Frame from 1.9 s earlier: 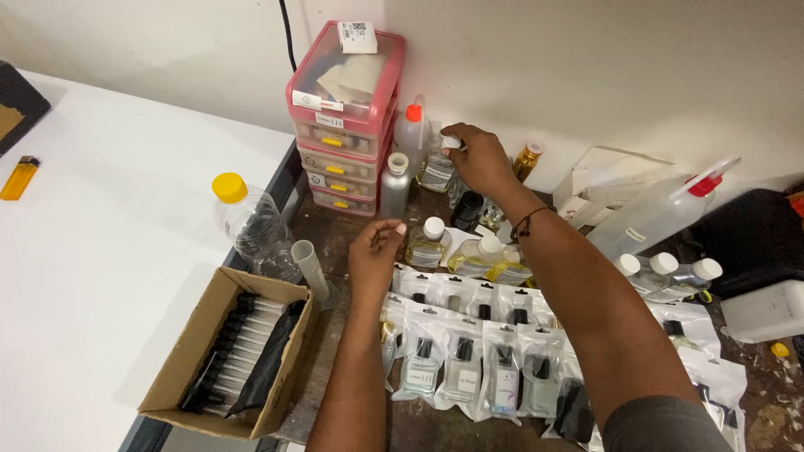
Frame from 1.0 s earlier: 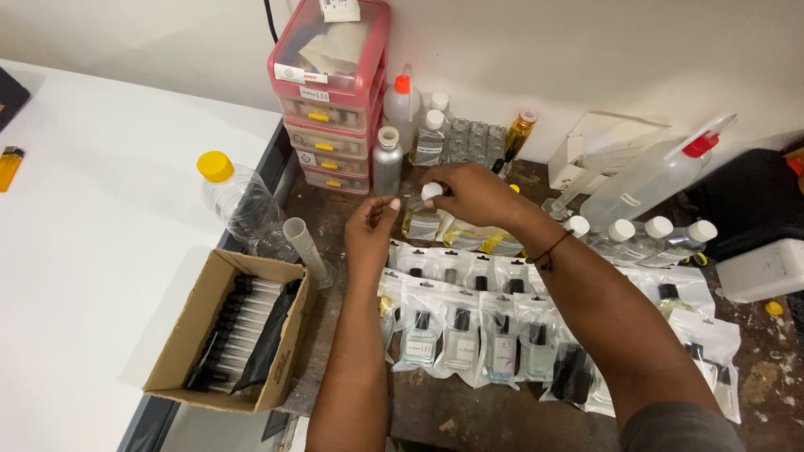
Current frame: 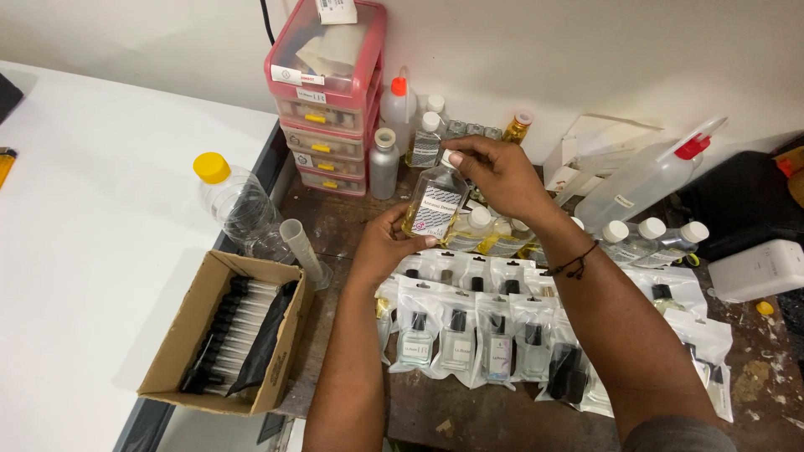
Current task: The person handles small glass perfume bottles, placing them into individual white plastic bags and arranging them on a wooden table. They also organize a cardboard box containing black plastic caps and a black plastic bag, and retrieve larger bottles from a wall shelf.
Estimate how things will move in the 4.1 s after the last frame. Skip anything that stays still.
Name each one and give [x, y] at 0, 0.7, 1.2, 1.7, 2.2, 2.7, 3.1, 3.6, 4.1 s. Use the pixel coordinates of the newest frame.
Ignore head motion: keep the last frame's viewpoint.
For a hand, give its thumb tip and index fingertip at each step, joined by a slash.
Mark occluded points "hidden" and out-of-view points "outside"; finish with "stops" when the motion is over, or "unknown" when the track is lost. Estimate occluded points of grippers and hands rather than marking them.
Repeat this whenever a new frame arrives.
white-capped bottle of yellowish perfume: [437, 201] [421, 163] [420, 159] [433, 150] stops
white-capped Vanilla perfume bottle: [469, 230] [469, 230] [469, 230] [470, 231] [478, 227] [478, 225] [461, 211] [417, 178] [428, 180]
left hand: [434, 243]/[422, 208] [407, 215]/[391, 197] [410, 214]/[397, 198] [450, 243]/[438, 212] [463, 265]/[459, 219] [452, 274]/[454, 225] [450, 257]/[440, 211] [416, 217]/[400, 196] [418, 218]/[408, 200]
right hand: [452, 156]/[442, 143] [431, 156]/[428, 133] [436, 140]/[431, 119] [479, 224]/[469, 206] [494, 191]/[489, 171] [495, 182]/[487, 165] [473, 195]/[469, 156] [429, 174]/[419, 155] [456, 162]/[451, 140]

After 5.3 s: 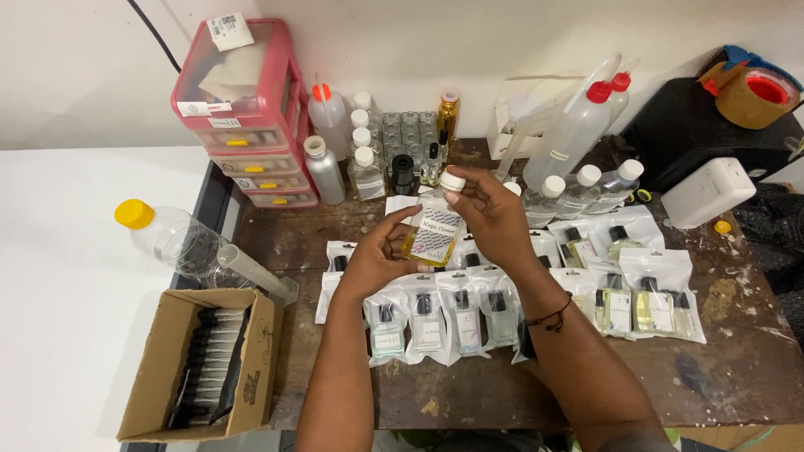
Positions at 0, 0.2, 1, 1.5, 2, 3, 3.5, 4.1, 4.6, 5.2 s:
white-capped Magic Flower perfume bottle: [436, 226] [436, 227] [471, 138] [465, 134] [463, 129] [480, 121] stops
white-capped Nagita Slavina perfume bottle: [511, 191] [511, 191] [511, 191] [511, 191] [511, 191] [490, 207] [459, 228] [456, 229] [453, 222] [447, 211]
left hand: [426, 273]/[416, 207] [423, 274]/[413, 208] [411, 238]/[398, 200] [407, 233]/[401, 203] [408, 236]/[399, 204] [445, 257]/[434, 209] [454, 280]/[432, 209] [453, 281]/[429, 211] [450, 266]/[429, 204] [442, 263]/[422, 194]
right hand: [450, 197]/[451, 171] [449, 196]/[450, 169] [480, 125]/[469, 95] [488, 114]/[475, 110] [477, 110]/[478, 100] [504, 197]/[501, 162] [473, 194]/[475, 170] [471, 194]/[473, 171] [476, 190]/[477, 169] [452, 182]/[457, 153]

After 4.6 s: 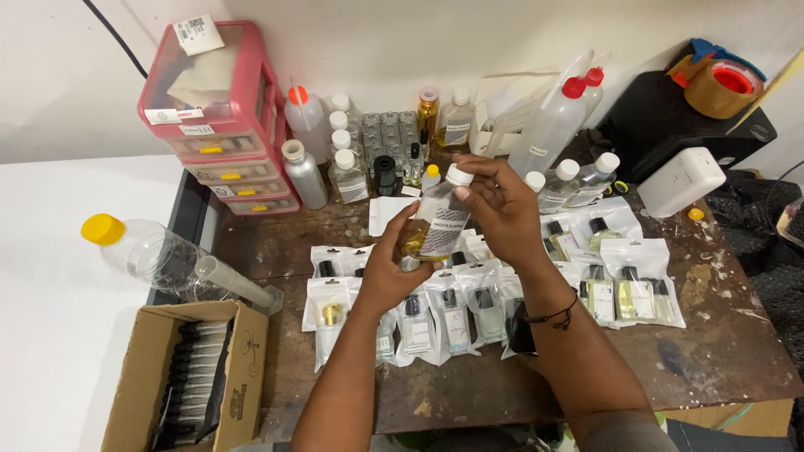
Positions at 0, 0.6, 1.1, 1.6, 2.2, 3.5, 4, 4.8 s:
white-capped Nagita Slavina perfume bottle: [438, 221] [432, 210] [456, 120] [448, 139] [439, 140] [463, 135] stops
white-capped Scandalous perfume bottle: [533, 185] [533, 185] [533, 185] [533, 185] [533, 185] [477, 234] [463, 243] [467, 247]
left hand: [437, 265]/[414, 204] [429, 262]/[406, 194] [367, 221]/[358, 192] [350, 219]/[350, 191] [351, 220]/[355, 193] [447, 281]/[430, 211] stops
right hand: [460, 188]/[460, 167] [436, 181]/[439, 151] [477, 94]/[454, 81] [459, 123]/[457, 122] [448, 115]/[429, 103] [458, 184]/[454, 166] [450, 183]/[448, 164] [455, 190]/[452, 169]

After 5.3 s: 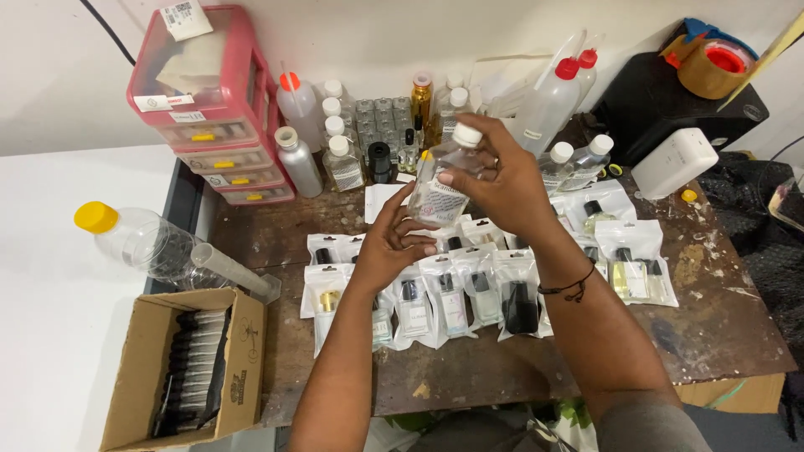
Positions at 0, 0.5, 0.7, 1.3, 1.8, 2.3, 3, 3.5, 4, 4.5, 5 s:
white-capped Scandalous perfume bottle: [446, 182] [440, 188] [439, 191] [452, 177] [463, 172] [463, 172] [437, 199] [452, 154] [443, 126] [447, 137] [455, 126]
clear white-capped labelled bottle: [553, 167] [553, 167] [553, 167] [553, 167] [553, 167] [553, 167] [553, 167] [553, 167] [553, 167] [553, 167] [536, 171]
left hand: [435, 251]/[411, 184] [430, 248]/[410, 188] [423, 240]/[407, 193] [428, 238]/[399, 187] [394, 225]/[377, 182] [396, 226]/[380, 183] [428, 242]/[416, 203] [415, 224]/[408, 200] [406, 217]/[404, 200] stops
right hand: [445, 172]/[461, 115] [439, 181]/[450, 122] [443, 182]/[449, 132] [451, 178]/[473, 113] [458, 181]/[486, 112] [458, 185]/[485, 114] [428, 213]/[431, 143] [473, 152]/[458, 116] [469, 123]/[457, 102] [460, 124]/[456, 113] [557, 153]/[557, 139]

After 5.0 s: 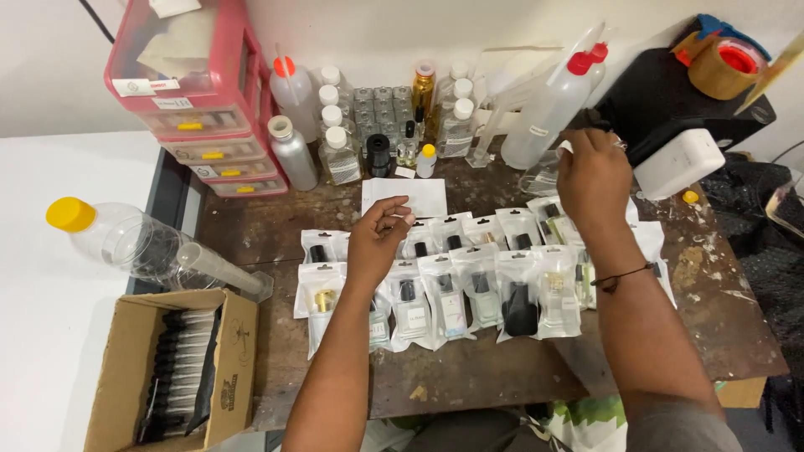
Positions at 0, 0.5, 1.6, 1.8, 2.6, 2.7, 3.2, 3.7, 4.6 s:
clear white-capped labelled bottle: [544, 173] [546, 176] [473, 181] [477, 141] [456, 152] stops
clear Mola labelled perfume bottle: [599, 165] [599, 165] [599, 165] [599, 165] [599, 165] [599, 165] [605, 170] [530, 245] [498, 225]
white screw cap: [609, 145] [609, 145] [609, 145] [609, 145] [609, 145] [609, 145] [614, 152] [510, 192] [493, 198]
left hand: [410, 217]/[406, 200] [410, 219]/[407, 201] [429, 233]/[415, 195] [397, 212]/[392, 194] [397, 211]/[394, 198] [397, 210]/[395, 198] [407, 214]/[404, 200] [461, 284]/[454, 211] [451, 284]/[444, 230]
right hand: [564, 154]/[566, 139] [565, 168]/[562, 147] [516, 153]/[517, 129] [505, 132]/[506, 107] [470, 145]/[462, 125] [477, 155]/[471, 130] [602, 159]/[610, 136] [494, 203]/[503, 177] [475, 204]/[477, 192]

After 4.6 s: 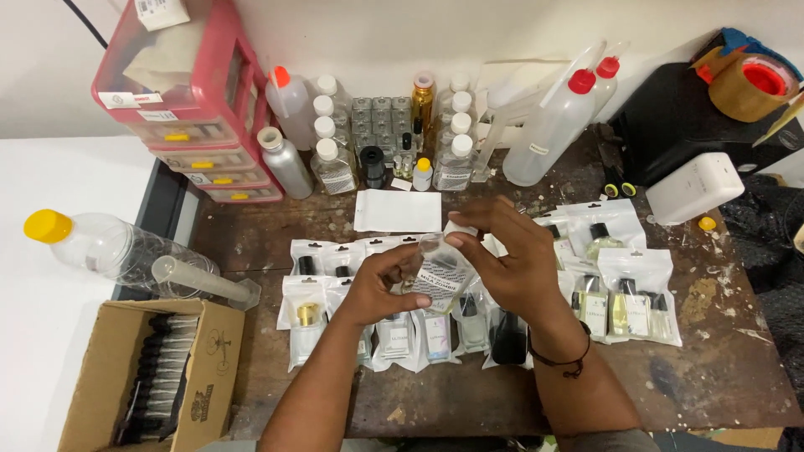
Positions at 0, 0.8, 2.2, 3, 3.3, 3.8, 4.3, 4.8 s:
clear Mola labelled perfume bottle: [442, 272] [393, 345] [415, 305] [469, 256] [526, 302] [496, 333] [529, 218] [562, 217]
white screw cap: [461, 230] [446, 352] [467, 285] [507, 217] [578, 264] [572, 301] [601, 174] [560, 192]
left hand: [430, 308]/[427, 250] [377, 350]/[402, 314] [390, 346]/[407, 275] [451, 291]/[451, 236] [493, 312]/[499, 254] [474, 310]/[500, 281] [480, 281]/[473, 228] [479, 285]/[483, 237]
right hand: [446, 233]/[449, 220] [448, 384]/[428, 377] [512, 313]/[488, 286] [498, 316]/[504, 240] [556, 372]/[562, 296] [574, 371]/[552, 344] [598, 214]/[587, 198] [557, 213]/[541, 194]

